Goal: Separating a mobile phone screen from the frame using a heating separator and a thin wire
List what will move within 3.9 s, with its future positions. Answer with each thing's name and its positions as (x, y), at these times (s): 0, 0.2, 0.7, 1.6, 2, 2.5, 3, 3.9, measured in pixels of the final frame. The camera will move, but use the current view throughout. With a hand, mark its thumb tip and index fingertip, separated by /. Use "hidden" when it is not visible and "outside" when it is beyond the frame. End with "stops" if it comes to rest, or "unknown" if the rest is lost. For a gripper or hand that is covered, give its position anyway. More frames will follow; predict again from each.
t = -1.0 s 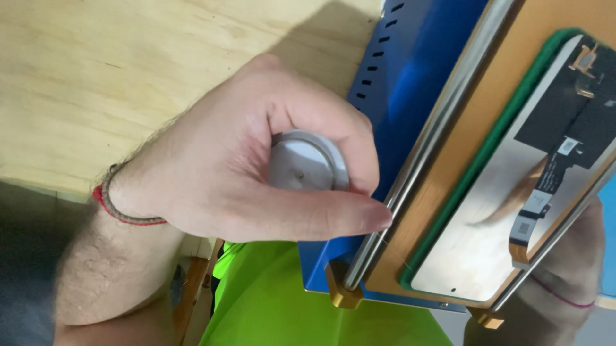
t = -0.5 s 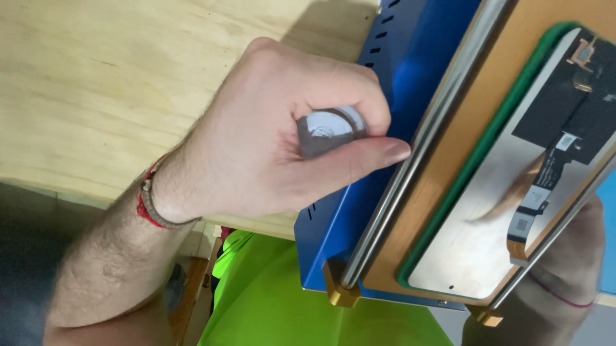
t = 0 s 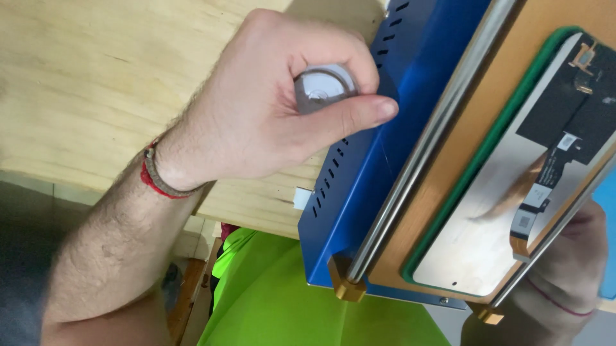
small white spool of thin wire: (323, 90) (306, 67) (272, 41) (320, 139) (323, 128) (300, 86) (274, 55) (279, 64)
left hand: (401, 105)/(360, 119) (381, 79)/(347, 88) (342, 51)/(321, 63) (366, 152)/(334, 161) (380, 149)/(363, 153) (367, 101)/(341, 108) (346, 51)/(315, 66) (348, 70)/(320, 76)
right hand: (578, 194)/(582, 190) (523, 208)/(526, 204) (513, 253)/(508, 249) (489, 198)/(497, 211) (501, 203)/(503, 212) (493, 221)/(494, 223) (501, 249)/(504, 250) (485, 220)/(492, 208)

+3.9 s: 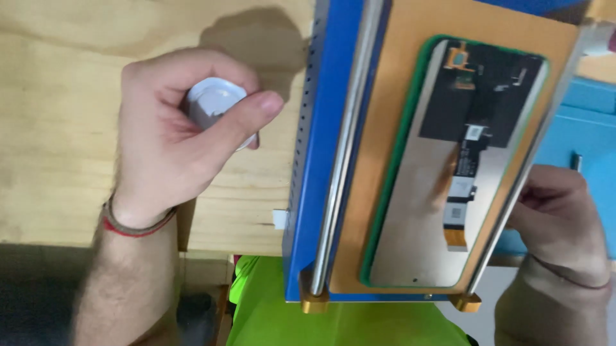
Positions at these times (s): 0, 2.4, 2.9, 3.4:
small white spool of thin wire: (218, 106) (279, 127) (258, 104) (236, 87)
left hand: (282, 96)/(259, 106) (337, 138)/(321, 145) (316, 99)/(297, 110) (292, 72)/(274, 93)

